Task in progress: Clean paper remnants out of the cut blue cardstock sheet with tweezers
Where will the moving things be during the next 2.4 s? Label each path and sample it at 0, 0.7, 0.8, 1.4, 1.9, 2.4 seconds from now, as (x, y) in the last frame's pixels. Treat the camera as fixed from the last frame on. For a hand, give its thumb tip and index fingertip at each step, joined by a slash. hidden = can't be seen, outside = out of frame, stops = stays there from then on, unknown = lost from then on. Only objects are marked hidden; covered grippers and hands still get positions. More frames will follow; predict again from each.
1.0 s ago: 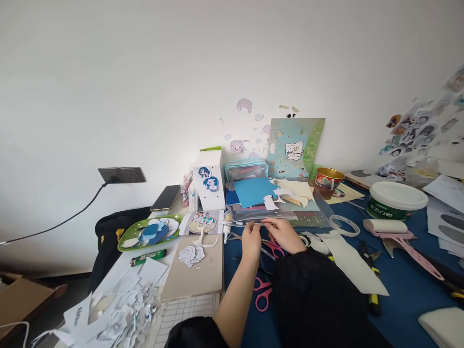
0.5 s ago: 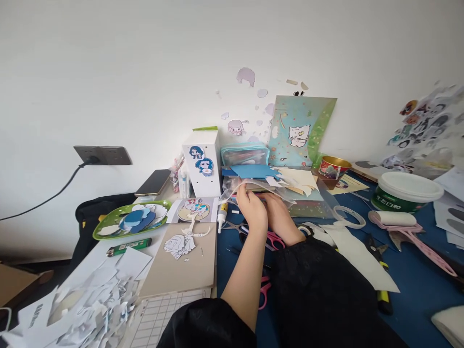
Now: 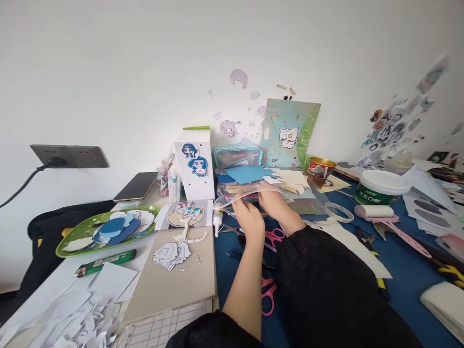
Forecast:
left hand: (249, 192)/(243, 186) (263, 196)/(257, 187) (263, 197)/(258, 188) (260, 200)/(252, 195) (262, 199)/(254, 190) (259, 197)/(251, 189)

